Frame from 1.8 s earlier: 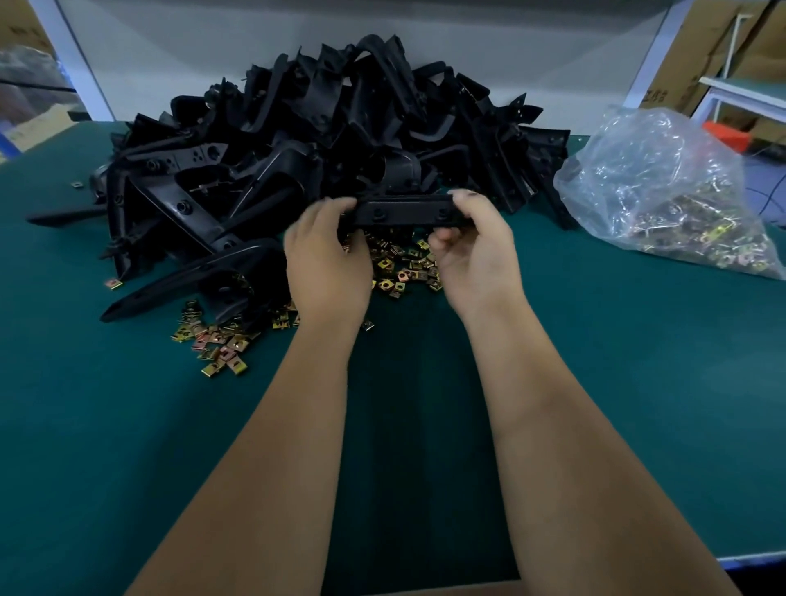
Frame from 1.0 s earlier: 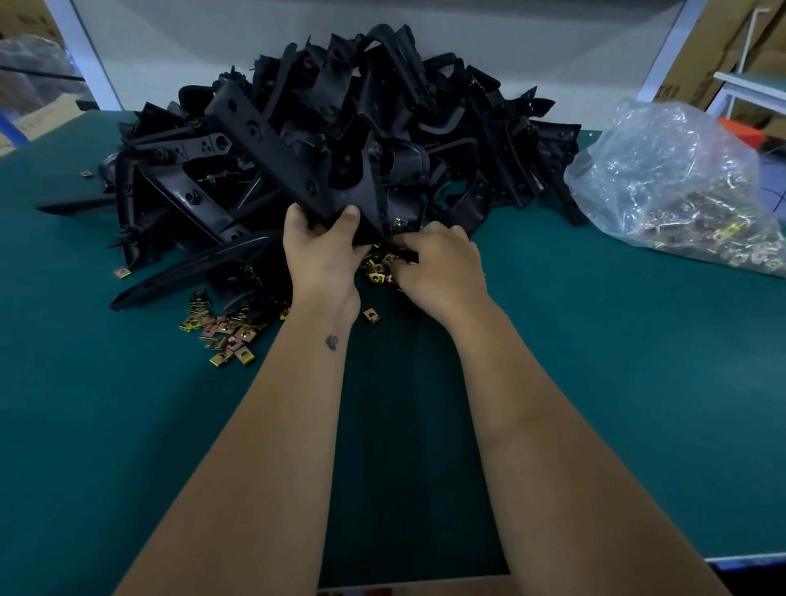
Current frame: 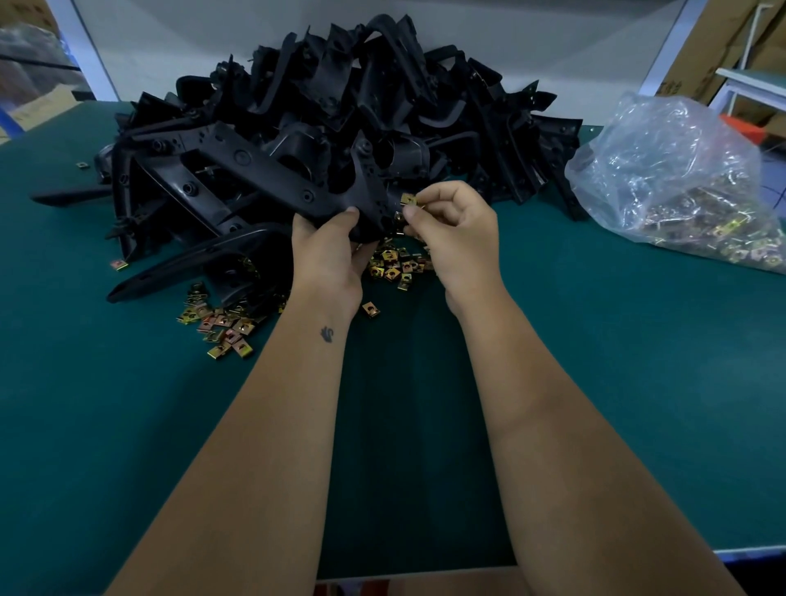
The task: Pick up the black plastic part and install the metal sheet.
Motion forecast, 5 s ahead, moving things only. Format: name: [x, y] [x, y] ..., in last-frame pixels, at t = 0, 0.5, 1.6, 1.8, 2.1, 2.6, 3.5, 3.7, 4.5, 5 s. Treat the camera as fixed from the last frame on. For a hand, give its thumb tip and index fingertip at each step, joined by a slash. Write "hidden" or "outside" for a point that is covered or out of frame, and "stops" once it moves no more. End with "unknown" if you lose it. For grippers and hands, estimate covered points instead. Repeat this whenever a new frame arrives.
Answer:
black plastic bracket: [307, 193] [302, 200] [309, 194] [316, 193] [330, 191] [337, 188] [344, 184] stops
brass metal clip: [408, 199] [389, 207] [414, 188] [412, 190] [410, 190] [418, 189] hidden hidden hidden hidden
left hand: [358, 215]/[344, 197] [378, 191]/[333, 195] [378, 193]/[324, 188] [370, 184]/[335, 187] [383, 192]/[355, 191] [393, 198]/[368, 182] [409, 211]/[369, 178] [411, 210]/[366, 181] [422, 205]/[348, 179] [415, 211]/[353, 178]
right hand: [407, 211]/[415, 204] [388, 218]/[394, 207] [422, 195]/[411, 199] [419, 200]/[413, 192] [413, 207]/[412, 189] [417, 204]/[416, 188] [415, 205]/[419, 184] [417, 205]/[422, 183] [414, 202]/[420, 185] [408, 208]/[414, 184]

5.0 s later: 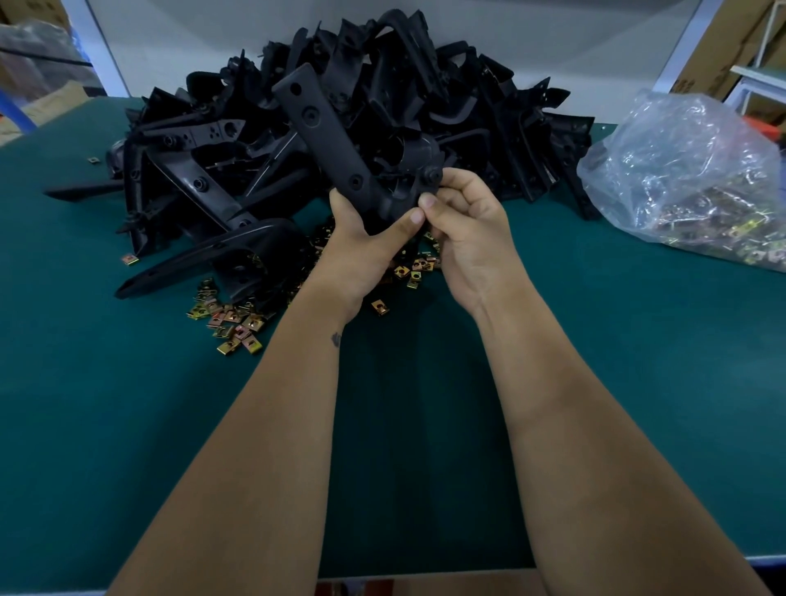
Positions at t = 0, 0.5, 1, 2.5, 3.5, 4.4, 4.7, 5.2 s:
black plastic bracket: [356, 181] [360, 179] [370, 181] [314, 182] [315, 185] [312, 183] [310, 180] [310, 177]
brass metal clip: hidden hidden [442, 194] [380, 164] [378, 161] [378, 173] [384, 176] [382, 164]
brass metal clip: hidden hidden hidden hidden [418, 198] [401, 210] [407, 214] [414, 196]
left hand: [427, 208]/[364, 175] [403, 215]/[388, 185] [414, 217]/[399, 174] [359, 200]/[350, 181] [362, 200]/[351, 185] [404, 201]/[321, 187] [406, 200]/[316, 180] [402, 194]/[335, 179]
right hand: [419, 205]/[426, 181] [427, 176]/[416, 222] [419, 185]/[422, 225] [429, 225]/[416, 224] [418, 209]/[414, 190] [407, 215]/[397, 216] [412, 215]/[400, 216] [420, 206]/[410, 202]

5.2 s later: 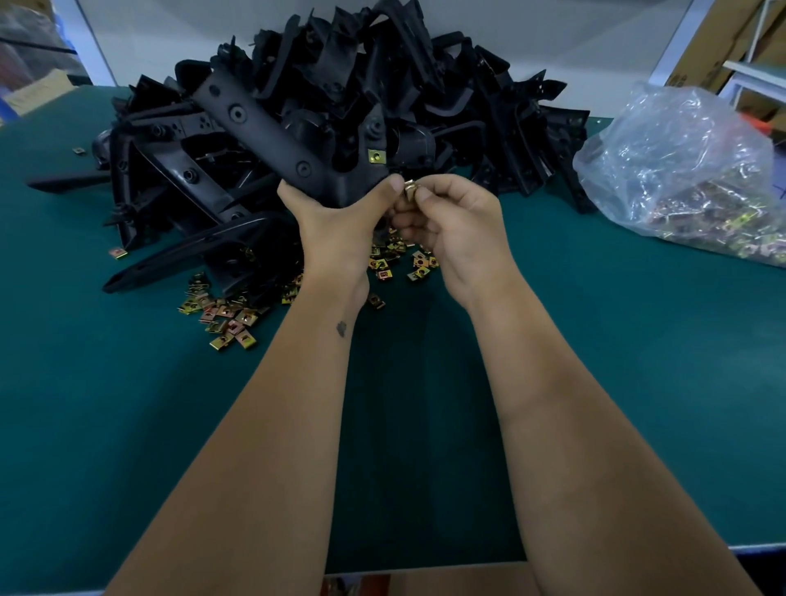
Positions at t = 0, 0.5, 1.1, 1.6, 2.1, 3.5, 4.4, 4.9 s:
black plastic bracket: [303, 168] [320, 179] [386, 191] [374, 179] [353, 173] [319, 170] [322, 169] [327, 168]
brass metal clip: [377, 156] [386, 175] [403, 207] [405, 208] [416, 207] [385, 153] [388, 167] [394, 150]
brass metal clip: [410, 188] [424, 177] [416, 185] [437, 185] [436, 184] [401, 197] [390, 213] [393, 192]
left hand: [398, 187]/[329, 171] [405, 198]/[327, 173] [383, 179]/[386, 161] [363, 191]/[362, 176] [350, 197]/[318, 157] [336, 194]/[323, 172] [331, 194]/[319, 173] [366, 192]/[355, 180]
right hand: [416, 199]/[405, 195] [429, 191]/[422, 168] [425, 190]/[419, 177] [443, 186]/[439, 179] [439, 193]/[435, 187] [403, 201]/[399, 202] [388, 217]/[389, 222] [394, 192]/[389, 199]

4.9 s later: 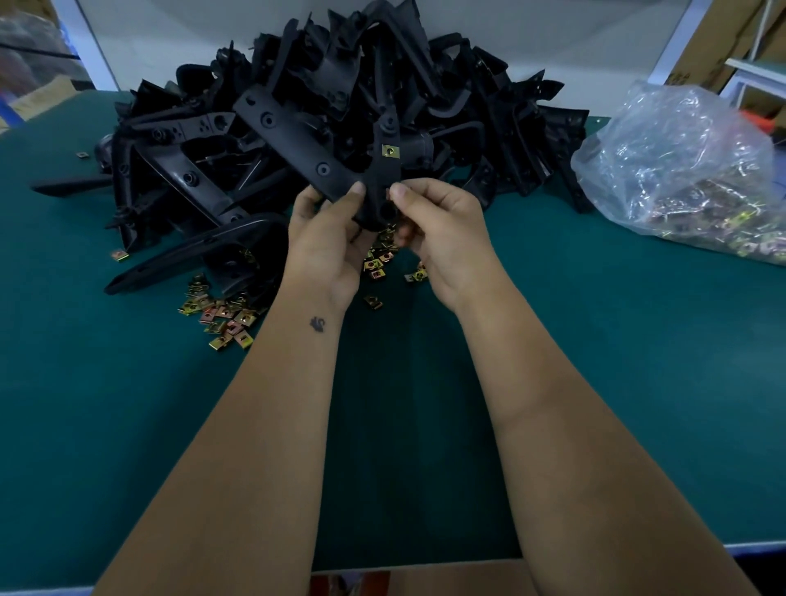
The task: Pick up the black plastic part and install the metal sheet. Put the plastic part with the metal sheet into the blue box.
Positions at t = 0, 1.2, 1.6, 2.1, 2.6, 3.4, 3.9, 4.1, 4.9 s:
black plastic bracket: [324, 170] [352, 184] [485, 189] outside outside hidden hidden hidden hidden
black plastic bracket: [209, 246] [209, 246] [209, 246] [209, 246] [209, 246] [209, 246] [209, 246] [181, 256] [376, 176]
brass metal clip: [391, 151] [419, 152] [566, 167] hidden hidden hidden hidden hidden hidden
brass metal clip: [389, 193] [436, 191] [577, 213] hidden hidden hidden hidden hidden hidden
left hand: [364, 193]/[353, 181] [395, 199]/[380, 177] [525, 215]/[512, 188] outside outside [487, 258]/[507, 260] [332, 211]/[355, 207] [258, 209]/[281, 197] [325, 216]/[352, 217]
right hand: [391, 193]/[386, 200] [410, 191]/[413, 218] [538, 211]/[547, 226] outside outside [504, 238]/[499, 237] [349, 213]/[345, 225] [285, 233]/[272, 203] [440, 203]/[434, 186]

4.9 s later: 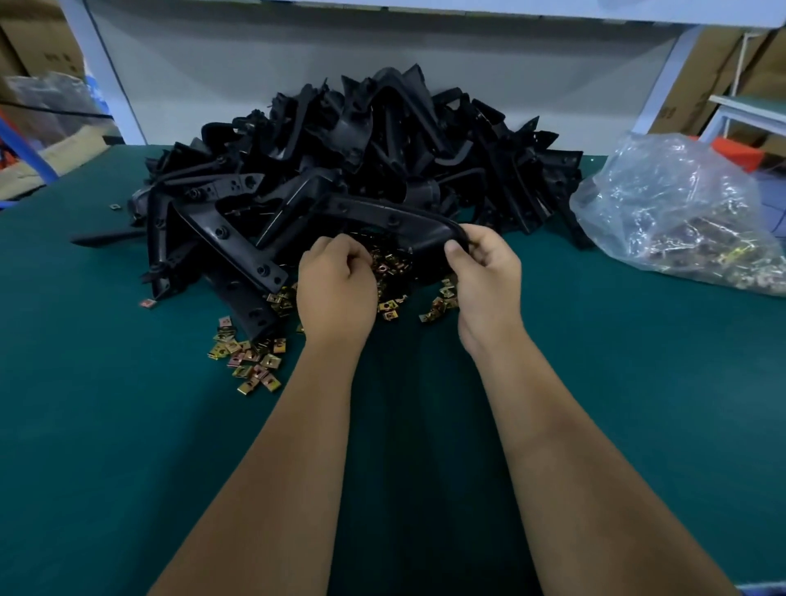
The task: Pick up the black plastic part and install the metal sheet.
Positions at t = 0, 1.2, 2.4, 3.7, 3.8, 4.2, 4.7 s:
black plastic bracket: [391, 225] [306, 235] [326, 227] [349, 223] [348, 223] [355, 223] [358, 223]
brass metal clip: hidden hidden [413, 258] [423, 229] [420, 230] [418, 235] [415, 234]
left hand: [343, 263]/[368, 263] [358, 238]/[351, 207] [374, 231]/[356, 232] [397, 241]/[380, 231] [396, 240]/[379, 229] [407, 246]/[385, 225] [409, 248]/[386, 226]
right hand: [450, 248]/[444, 232] [379, 292]/[396, 282] [415, 259]/[411, 245] [422, 237]/[427, 226] [418, 239]/[424, 227] stops

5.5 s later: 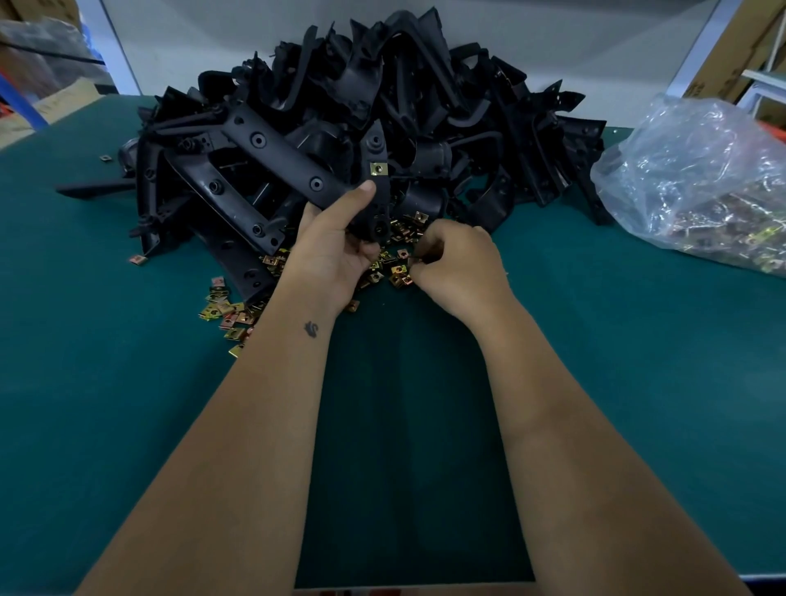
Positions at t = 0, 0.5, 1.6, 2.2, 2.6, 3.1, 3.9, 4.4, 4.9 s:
black plastic bracket: [316, 183] [319, 183] [333, 178] [348, 173] [351, 175] [353, 174] [351, 172] stops
brass metal clip: [379, 168] [381, 165] [398, 165] [412, 160] [413, 167] [416, 171] [411, 156] [408, 151] [415, 167]
brass metal clip: hidden [420, 216] [409, 209] [421, 202] [414, 210] [412, 215] [413, 200] hidden hidden
left hand: [374, 189]/[354, 192] [375, 190]/[359, 187] [383, 206]/[375, 186] [397, 199]/[395, 178] [394, 203]/[393, 184] [394, 204]/[398, 188] [394, 196]/[400, 183] [394, 190]/[392, 174] [399, 203]/[385, 181]
right hand: [412, 264]/[411, 259] [423, 221]/[421, 212] [414, 213]/[413, 211] [416, 207]/[416, 207] [410, 213]/[417, 221] [410, 217]/[412, 227] [408, 206]/[413, 215] [411, 185]/[415, 204] [402, 207]/[422, 229]

